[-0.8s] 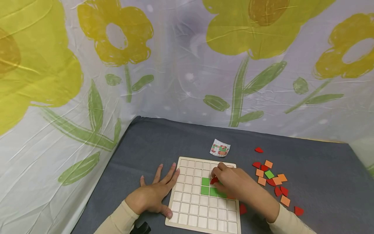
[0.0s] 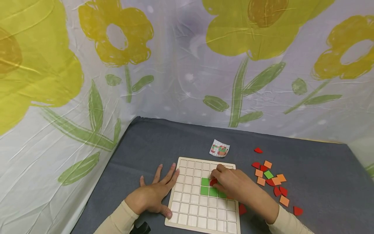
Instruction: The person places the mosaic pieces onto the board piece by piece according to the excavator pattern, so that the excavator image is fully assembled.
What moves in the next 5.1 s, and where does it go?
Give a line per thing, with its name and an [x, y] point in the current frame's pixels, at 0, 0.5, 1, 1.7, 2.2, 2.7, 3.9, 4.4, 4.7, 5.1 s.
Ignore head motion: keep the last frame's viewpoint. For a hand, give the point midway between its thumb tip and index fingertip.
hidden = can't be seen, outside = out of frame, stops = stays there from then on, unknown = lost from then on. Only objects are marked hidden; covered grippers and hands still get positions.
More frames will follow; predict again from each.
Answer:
red quarter-circle tile: [242, 209] [242, 209] [242, 209] [242, 209] [243, 209] [246, 199] [204, 200] stops
right hand: [209, 181] [210, 181] [225, 187] [237, 207] [239, 209] [238, 200] [199, 201] [231, 184] [239, 182] [235, 184]

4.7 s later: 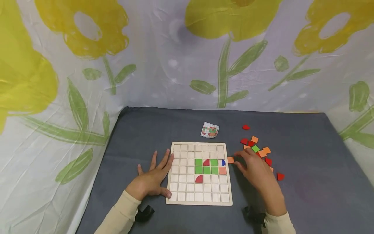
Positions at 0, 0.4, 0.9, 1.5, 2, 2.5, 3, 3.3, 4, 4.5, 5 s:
orange square tile: [230, 160] [230, 160] [232, 164] [234, 165] [213, 173] [207, 179] stops
orange square tile: [249, 155] [249, 155] [249, 155] [249, 155] [249, 155] [249, 155] [249, 155] [249, 155] [246, 156] [240, 160] [239, 162]
right hand: [229, 159] [226, 161] [228, 164] [230, 165] [210, 174] [204, 179] [215, 170] [238, 158] [240, 160] [235, 161] [234, 161]

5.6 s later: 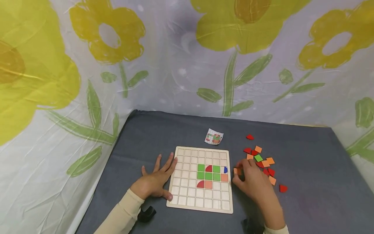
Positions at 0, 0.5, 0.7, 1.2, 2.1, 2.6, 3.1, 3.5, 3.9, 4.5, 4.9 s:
orange square tile: [237, 172] [219, 183] [217, 186] stops
red quarter-circle tile: [248, 182] [248, 182] [248, 182] [248, 182] [247, 181] [243, 182] [232, 183] [226, 186] stops
right hand: [231, 171] [214, 183] [212, 185] [211, 185] [241, 181] [238, 182] [227, 183] [220, 186] [218, 186] [218, 186] [226, 180]

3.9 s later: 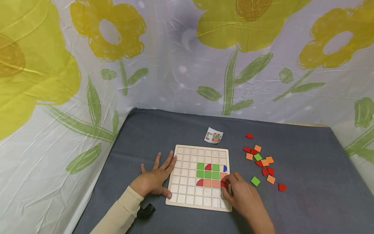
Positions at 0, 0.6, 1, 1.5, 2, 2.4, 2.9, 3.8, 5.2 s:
red quarter-circle tile: [265, 172] [265, 172] [265, 172] [265, 172] [260, 171] [258, 172] [250, 172] [197, 191] [199, 189]
right hand: [218, 184] [217, 184] [226, 179] [257, 171] [254, 173] [253, 173] [244, 171] [193, 190] [193, 188]

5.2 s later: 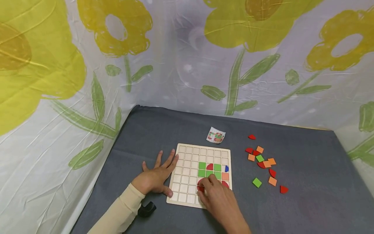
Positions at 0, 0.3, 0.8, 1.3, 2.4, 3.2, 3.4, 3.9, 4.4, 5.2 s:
orange square tile: [272, 181] [272, 181] [272, 181] [272, 180] [256, 177] [211, 191] stops
right hand: [194, 188] [196, 187] [250, 173] [270, 181] [249, 177] [205, 191] [204, 192] [204, 192] [203, 192] [226, 174]

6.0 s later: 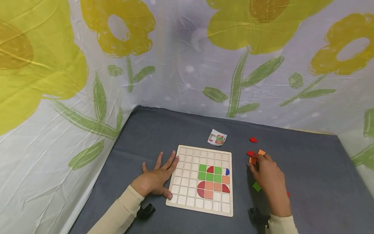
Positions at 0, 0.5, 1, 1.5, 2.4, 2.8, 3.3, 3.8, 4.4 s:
orange square tile: [252, 161] [248, 164] [246, 167] [237, 173] [219, 195] stops
right hand: [245, 162] [242, 165] [240, 166] [230, 173] [213, 197] [211, 197] [212, 196] [246, 178] [254, 169]

